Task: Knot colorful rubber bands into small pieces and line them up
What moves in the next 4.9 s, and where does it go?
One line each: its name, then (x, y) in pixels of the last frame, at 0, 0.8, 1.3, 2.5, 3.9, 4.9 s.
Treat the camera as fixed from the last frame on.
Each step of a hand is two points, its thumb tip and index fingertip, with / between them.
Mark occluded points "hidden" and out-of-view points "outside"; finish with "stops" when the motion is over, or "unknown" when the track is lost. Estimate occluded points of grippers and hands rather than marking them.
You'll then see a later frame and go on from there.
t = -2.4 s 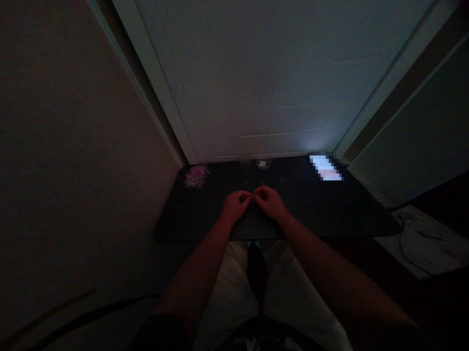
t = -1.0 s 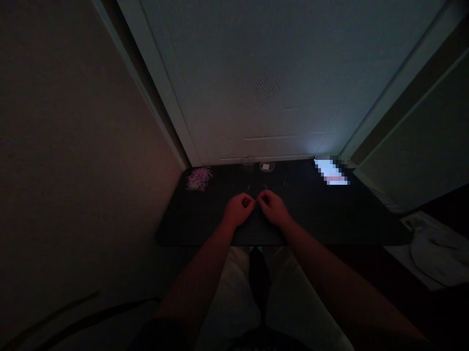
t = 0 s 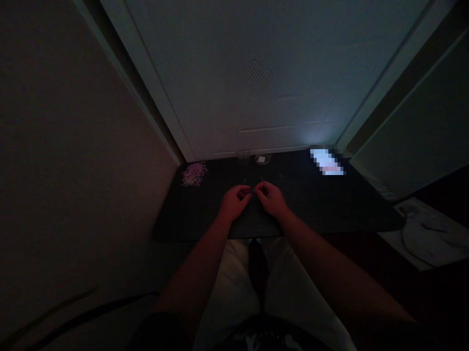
left hand: (250, 196)/(250, 189) (250, 195)/(251, 195) (251, 195)/(250, 194) (250, 194)/(249, 196) stops

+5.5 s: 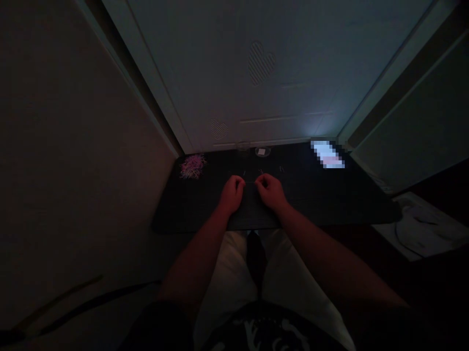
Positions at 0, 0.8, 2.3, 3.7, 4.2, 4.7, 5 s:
small light blue rubber band: (249, 181) (243, 174) stops
left hand: (244, 183)/(245, 184) (240, 175)/(240, 177) (245, 176)/(242, 177) (204, 182)/(193, 172) (196, 180)/(195, 177) (196, 179)/(191, 178) (195, 176)/(191, 171)

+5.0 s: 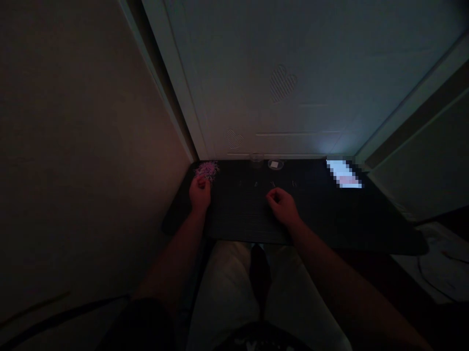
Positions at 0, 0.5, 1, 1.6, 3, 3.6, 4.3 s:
small pale purple rubber band: hidden (205, 179) (209, 177) (265, 196) stops
left hand: (208, 181)/(205, 177) (208, 178)/(207, 180) (212, 181)/(211, 181) (262, 199)/(262, 198) (262, 200)/(261, 200) stops

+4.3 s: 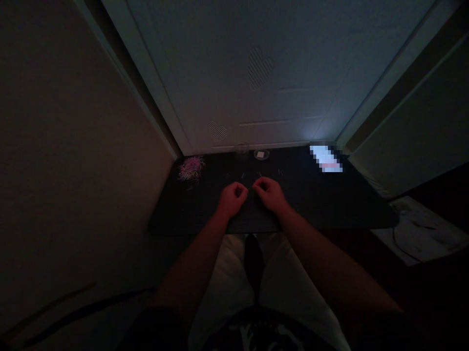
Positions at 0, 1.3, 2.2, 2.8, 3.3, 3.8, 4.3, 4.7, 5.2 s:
left hand: (247, 191)/(246, 193) (237, 185)/(236, 188) (249, 194)/(247, 195) (247, 194)/(247, 195) (241, 188)/(241, 189) (244, 191)/(244, 192) (246, 191)/(245, 193) (244, 190)/(243, 191) (243, 189)/(242, 191)

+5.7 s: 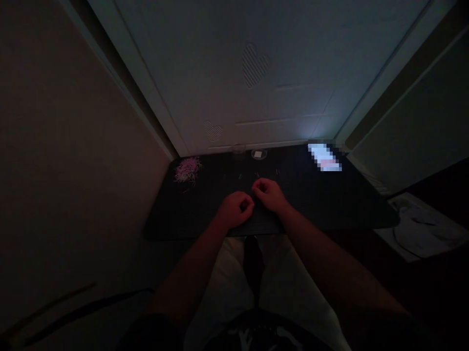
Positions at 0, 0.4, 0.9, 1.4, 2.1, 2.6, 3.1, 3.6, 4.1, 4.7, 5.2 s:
small pale purple rubber band: (253, 196) (244, 196) (250, 195) (253, 195) (248, 188) (240, 186) (222, 177) stops
left hand: (252, 206)/(252, 207) (236, 189)/(237, 191) (247, 201)/(247, 202) (251, 206)/(251, 207) (239, 192)/(239, 193) (237, 189)/(236, 192) (219, 179)/(219, 181) (221, 182)/(223, 182) (225, 184)/(224, 177) (227, 188)/(225, 183) (185, 195)/(183, 190)
right hand: (253, 189)/(253, 190) (251, 203)/(251, 204) (252, 191)/(251, 192) (253, 188)/(253, 190) stops

